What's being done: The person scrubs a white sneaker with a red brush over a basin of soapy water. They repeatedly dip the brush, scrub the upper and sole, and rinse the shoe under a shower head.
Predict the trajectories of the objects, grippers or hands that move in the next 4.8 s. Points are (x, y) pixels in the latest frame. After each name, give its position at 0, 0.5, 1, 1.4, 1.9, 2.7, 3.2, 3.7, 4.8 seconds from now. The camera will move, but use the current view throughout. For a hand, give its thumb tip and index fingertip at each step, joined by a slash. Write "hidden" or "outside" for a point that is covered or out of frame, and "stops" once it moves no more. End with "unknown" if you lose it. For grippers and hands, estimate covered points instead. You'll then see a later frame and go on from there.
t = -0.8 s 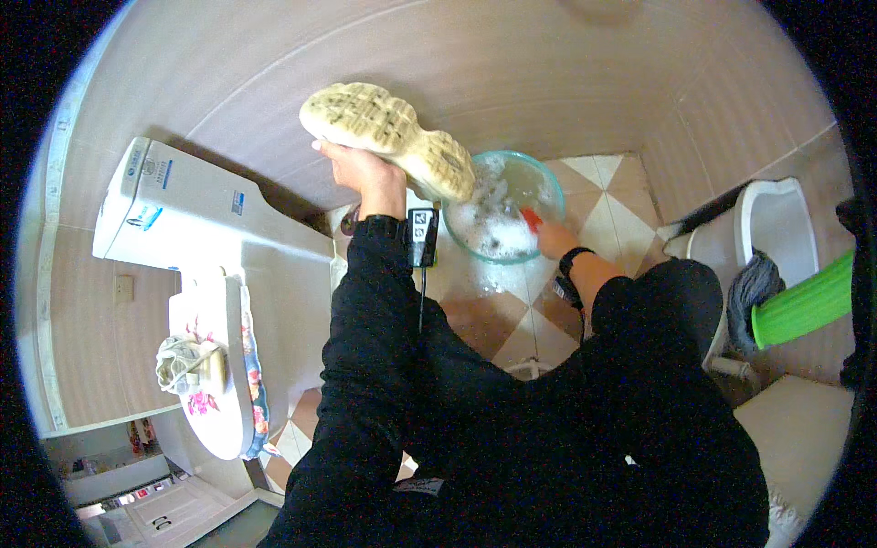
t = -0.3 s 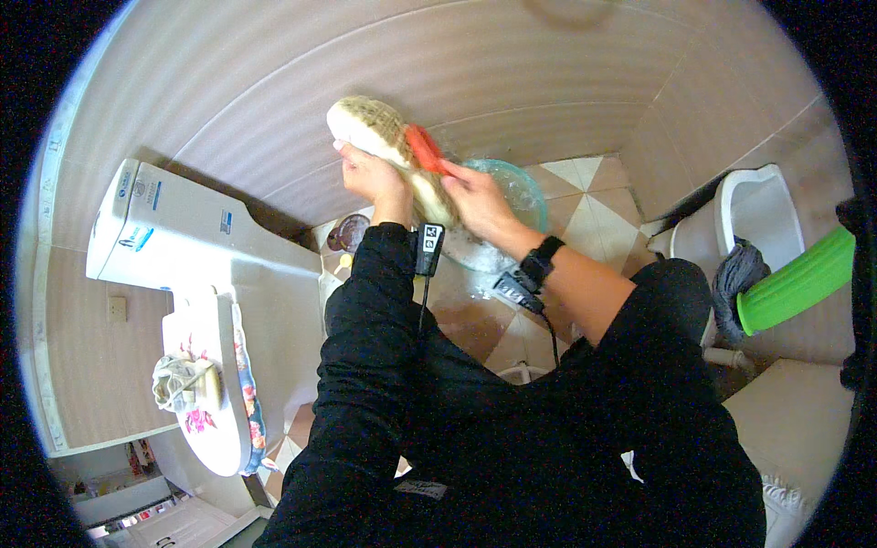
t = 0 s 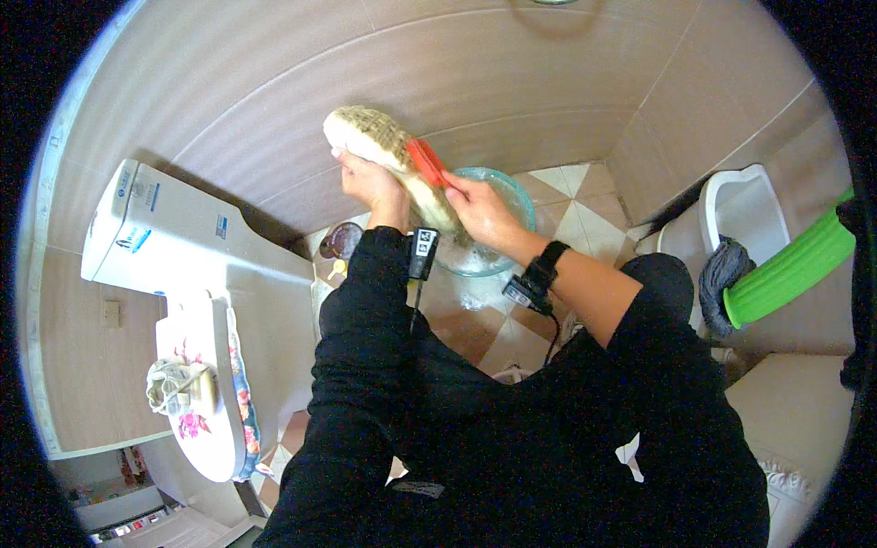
white sneaker with cream sole: (391, 160) (392, 150) (386, 155) (393, 156) (393, 154) (438, 151) (418, 160) (389, 199) (369, 190)
red scrub brush: (429, 164) (458, 198) (500, 225) (499, 218) (506, 178) (500, 157) (448, 156) (411, 172) (503, 166)
left hand: (341, 149)/(370, 139) (333, 140)/(365, 131) (308, 142)/(350, 145) (316, 137)/(348, 136) (327, 145)/(362, 136) (383, 138)/(416, 147) (369, 161)/(396, 136) (340, 179)/(357, 163) (338, 134)/(335, 153)
right hand: (437, 175)/(433, 158) (481, 218)/(478, 202) (510, 228)/(509, 231) (502, 235)/(502, 224) (521, 189)/(519, 181) (500, 208)/(515, 189) (463, 222)/(481, 178) (442, 218)/(461, 192) (519, 218)/(519, 219)

